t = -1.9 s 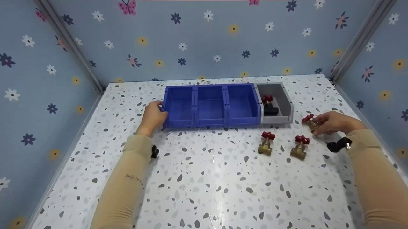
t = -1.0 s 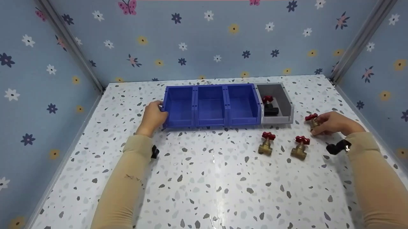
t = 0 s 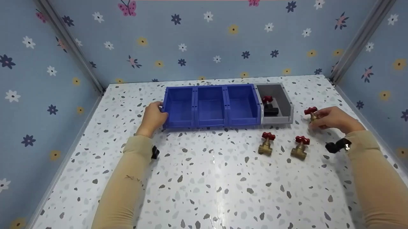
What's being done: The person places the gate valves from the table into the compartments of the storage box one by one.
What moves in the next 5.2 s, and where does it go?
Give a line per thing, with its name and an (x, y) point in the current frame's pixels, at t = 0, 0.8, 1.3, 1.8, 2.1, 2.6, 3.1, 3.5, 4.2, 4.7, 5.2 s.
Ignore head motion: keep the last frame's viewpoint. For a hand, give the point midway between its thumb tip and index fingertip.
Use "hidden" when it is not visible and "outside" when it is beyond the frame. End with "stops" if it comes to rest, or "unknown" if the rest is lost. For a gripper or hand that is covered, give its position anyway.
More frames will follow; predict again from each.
brass gate valve with red handwheel: (313, 116) (313, 108) (313, 103) (311, 101) (310, 99) (306, 96) (299, 94) (295, 92) (287, 90) (281, 88) (273, 88)
right hand: (306, 119) (304, 109) (303, 105) (302, 102) (301, 101) (298, 98) (291, 96) (286, 94) (279, 92) (272, 90) (265, 90)

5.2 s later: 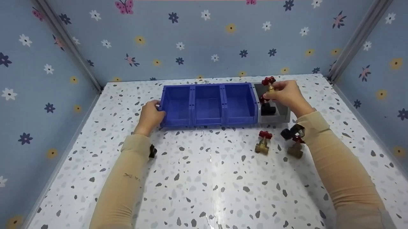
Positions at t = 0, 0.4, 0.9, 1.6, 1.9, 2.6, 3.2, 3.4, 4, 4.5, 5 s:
brass gate valve with red handwheel: (270, 87) (263, 86) (254, 85) (247, 85) (244, 88) (239, 94) (235, 97) (234, 98) (233, 101) (233, 104) (232, 106)
right hand: (262, 89) (255, 88) (246, 87) (239, 86) (236, 88) (232, 93) (229, 98) (228, 99) (227, 103) (226, 105) (227, 108)

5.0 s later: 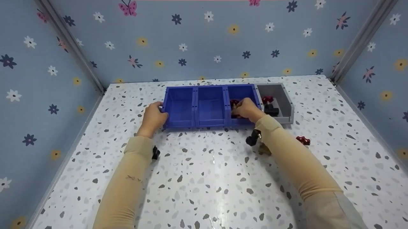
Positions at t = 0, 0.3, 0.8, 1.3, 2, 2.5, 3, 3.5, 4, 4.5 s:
right hand: (230, 109) (228, 108) (229, 105) (230, 103) (232, 103) (233, 96) (239, 89) (246, 86) (253, 83) (259, 85)

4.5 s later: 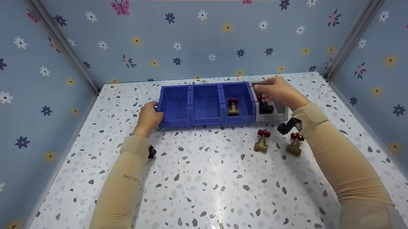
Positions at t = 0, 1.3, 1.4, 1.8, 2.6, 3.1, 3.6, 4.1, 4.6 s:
left hand: (155, 106) (157, 104) (157, 104) (155, 102) (181, 99) (211, 111) (227, 117) (235, 122) (243, 128)
right hand: (253, 83) (275, 86) (276, 87) (278, 92) (277, 97) stops

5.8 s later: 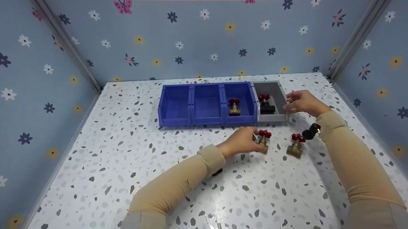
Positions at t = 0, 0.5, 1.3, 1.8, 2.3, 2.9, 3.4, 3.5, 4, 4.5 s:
brass gate valve with red handwheel: (263, 141) (264, 141) (264, 141) (263, 139) (261, 135) (256, 127) (249, 119) (247, 117) (237, 112) (226, 104)
left hand: (258, 142) (259, 147) (259, 147) (260, 147) (259, 142) (254, 131) (247, 123) (246, 122) (237, 116) (226, 108)

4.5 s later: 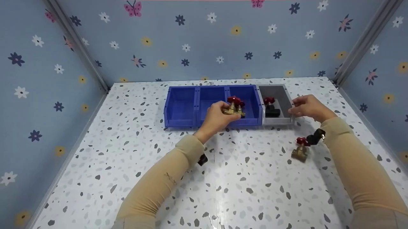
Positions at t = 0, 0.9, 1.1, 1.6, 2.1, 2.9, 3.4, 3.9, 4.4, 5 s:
brass gate valve with red handwheel: (231, 106) (222, 101) (221, 100) (218, 96) (218, 93) (217, 95) (216, 98) (217, 99) (217, 101) (218, 103)
left hand: (231, 110) (222, 104) (221, 103) (218, 97) (217, 94) (216, 95) (214, 98) (214, 99) (215, 100) (218, 103)

